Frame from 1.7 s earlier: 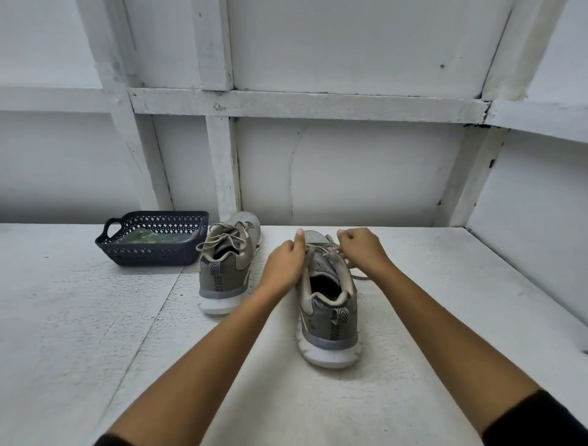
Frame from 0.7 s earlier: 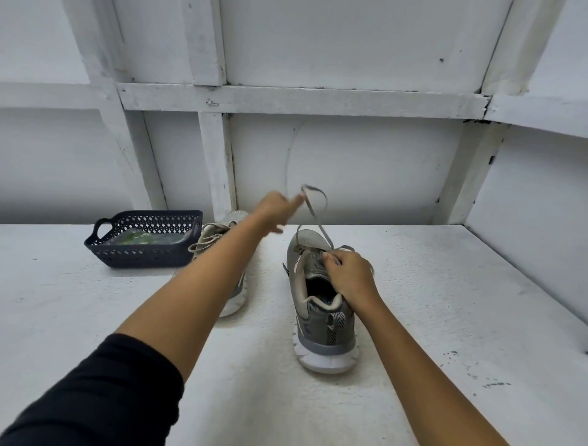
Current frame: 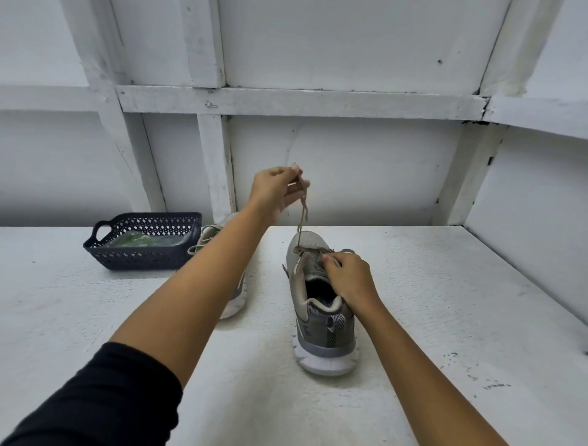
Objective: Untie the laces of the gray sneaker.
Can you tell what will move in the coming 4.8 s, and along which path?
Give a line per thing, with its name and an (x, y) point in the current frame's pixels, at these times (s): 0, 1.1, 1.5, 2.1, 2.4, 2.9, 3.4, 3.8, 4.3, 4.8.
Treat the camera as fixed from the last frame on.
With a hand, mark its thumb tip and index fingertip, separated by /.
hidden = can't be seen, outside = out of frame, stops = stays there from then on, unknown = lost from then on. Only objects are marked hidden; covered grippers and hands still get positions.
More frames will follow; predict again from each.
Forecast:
gray shoelace: (303, 213) (318, 244) (316, 214) (324, 246) (318, 229) (329, 227) (314, 209) (316, 201) (301, 195) (318, 217)
left hand: (297, 166)/(301, 174) (302, 246)/(298, 255) (308, 188)/(310, 192) (295, 243)/(296, 246) (293, 212)/(299, 214) (312, 211)/(314, 213) (317, 189)/(336, 168) (304, 224)/(337, 207) (297, 204)/(325, 180) (309, 169)/(350, 216)
right hand: (326, 251)/(322, 256) (325, 252)/(321, 264) (326, 251)/(321, 258) (325, 254)/(321, 263) (325, 253)/(321, 263) (325, 213)/(331, 228) (313, 233)/(314, 247) (320, 152)/(324, 168) (307, 234)/(313, 252) (318, 166)/(323, 183)

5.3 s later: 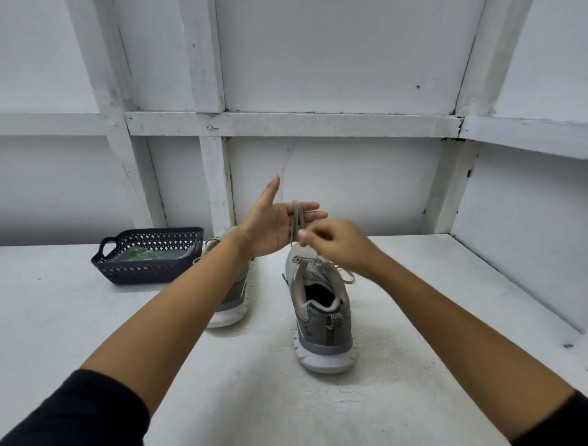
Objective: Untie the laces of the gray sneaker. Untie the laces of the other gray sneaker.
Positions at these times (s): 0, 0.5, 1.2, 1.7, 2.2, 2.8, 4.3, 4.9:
gray shoelace: (298, 221) (310, 219) (317, 231) (307, 232) (299, 215) (312, 233) (354, 246) (439, 300)
left hand: (281, 177)/(322, 212) (283, 170)/(335, 208) (299, 180)/(347, 226) (292, 189)/(331, 231) (270, 170)/(319, 197) (294, 183)/(343, 227) (356, 215)/(357, 233) (431, 275)/(424, 283)
right hand: (299, 233)/(302, 248) (324, 229)/(321, 242) (327, 206)/(325, 216) (314, 184)/(314, 199) (306, 244)/(310, 264) (324, 217)/(327, 227) (359, 226)/(355, 220) (443, 280)/(436, 280)

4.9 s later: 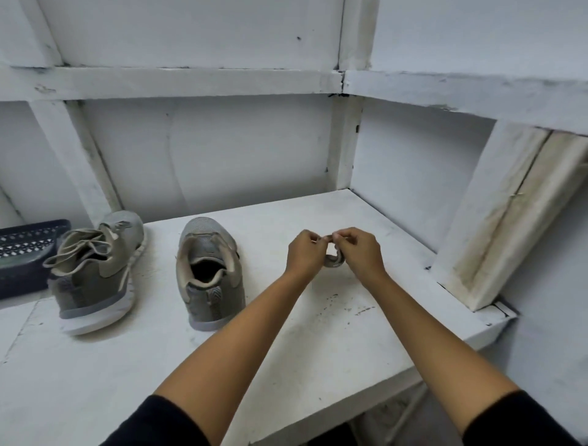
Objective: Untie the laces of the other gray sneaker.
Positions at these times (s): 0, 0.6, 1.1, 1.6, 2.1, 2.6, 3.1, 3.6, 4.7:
gray sneaker: (210, 276) (210, 276) (210, 276) (224, 287) (208, 253) (196, 248) stops
gray sneaker: (97, 274) (97, 274) (97, 274) (97, 274) (97, 274) (97, 274) (100, 271) (87, 300) (110, 323)
gray shoelace: (333, 255) (340, 273) stops
gray shoelace: (81, 246) (81, 246) (81, 246) (81, 246) (81, 246) (81, 246) (81, 246) (92, 258) (59, 280)
left hand: (326, 234)/(322, 242) (337, 237)/(329, 235) (252, 197)/(246, 192) (210, 244)/(204, 242) (197, 214)/(197, 217) (165, 183)/(165, 177) (94, 238)/(96, 229) (99, 267)/(86, 269) outside/(5, 264)
right hand: (336, 236)/(331, 237) (353, 246)/(348, 251) (285, 212)/(282, 207) (230, 238)/(233, 247) (222, 207)/(224, 225) (180, 184)/(189, 178) (121, 234)/(141, 243) (122, 249)/(128, 267) (120, 266)/(117, 263)

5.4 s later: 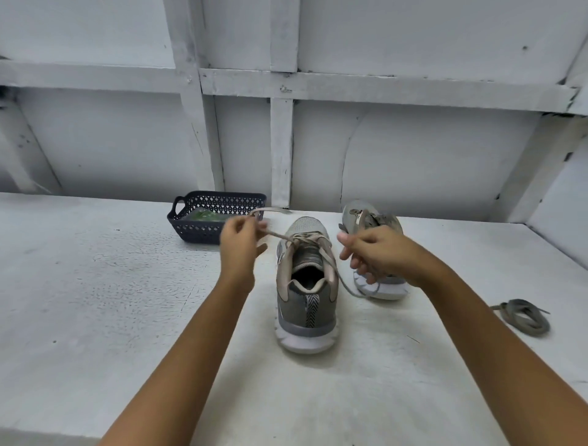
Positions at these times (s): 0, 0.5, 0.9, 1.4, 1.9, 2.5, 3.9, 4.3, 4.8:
gray shoelace: (303, 240) (314, 242) (316, 241) (318, 237) (312, 246) (304, 247) (297, 240) (305, 242) (293, 238)
left hand: (255, 220)/(258, 219) (300, 254)/(299, 253) (296, 254)/(300, 255) (297, 253)/(301, 249) (294, 253)/(299, 251) (284, 253)/(273, 283) (272, 226)/(279, 234) (290, 245)/(295, 253) (260, 230)/(265, 232)
right hand: (336, 235)/(342, 262) (333, 227)/(330, 235) (329, 241)/(330, 250) (333, 239)/(335, 249) (332, 238)/(331, 249) (332, 234)/(335, 256) (326, 247)/(322, 243) stops

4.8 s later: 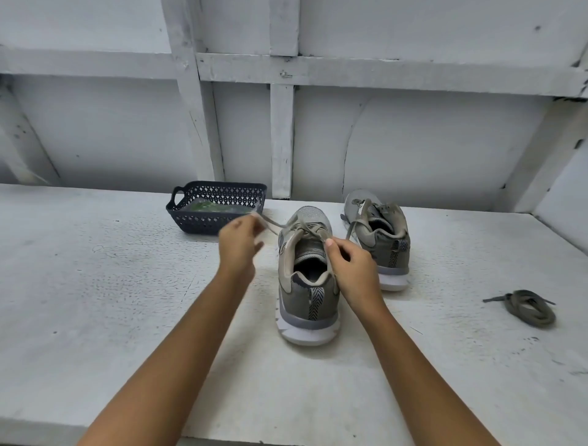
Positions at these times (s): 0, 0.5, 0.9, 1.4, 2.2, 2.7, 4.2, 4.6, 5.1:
gray shoelace: (294, 228) (300, 231) (307, 228) (315, 235) (316, 230) (321, 225) (322, 236) (311, 229) (301, 223)
left hand: (260, 220)/(265, 223) (285, 215)/(293, 206) (298, 222)/(290, 227) (298, 245)/(301, 231) (293, 243)/(297, 233) (292, 244)/(297, 234) (294, 245)/(298, 235) (295, 228)/(306, 226) (298, 194)/(298, 198)
right hand: (329, 238)/(324, 236) (330, 225)/(316, 216) (323, 220)/(317, 222) (324, 223)/(323, 234) (326, 215)/(327, 224) (340, 187)/(338, 200) (338, 223)/(331, 224) (326, 225)/(325, 227) (323, 230)/(321, 236)

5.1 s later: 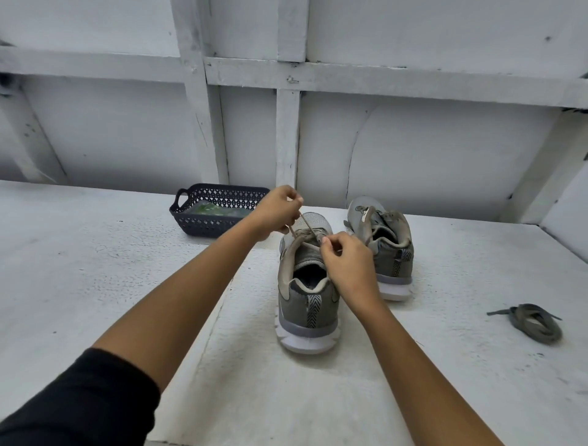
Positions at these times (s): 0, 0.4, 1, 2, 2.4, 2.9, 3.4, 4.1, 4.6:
gray shoelace: (304, 228) (310, 231) (301, 233) (304, 235) (287, 233) (310, 235) (308, 236) (312, 240) (314, 238)
left hand: (301, 199)/(302, 204) (298, 234)/(302, 241) (296, 230)/(302, 242) (297, 229)/(303, 236) (247, 205)/(253, 214) (299, 230)/(306, 222) (295, 224)/(296, 228) (305, 258)/(299, 242) (297, 258)/(300, 246)

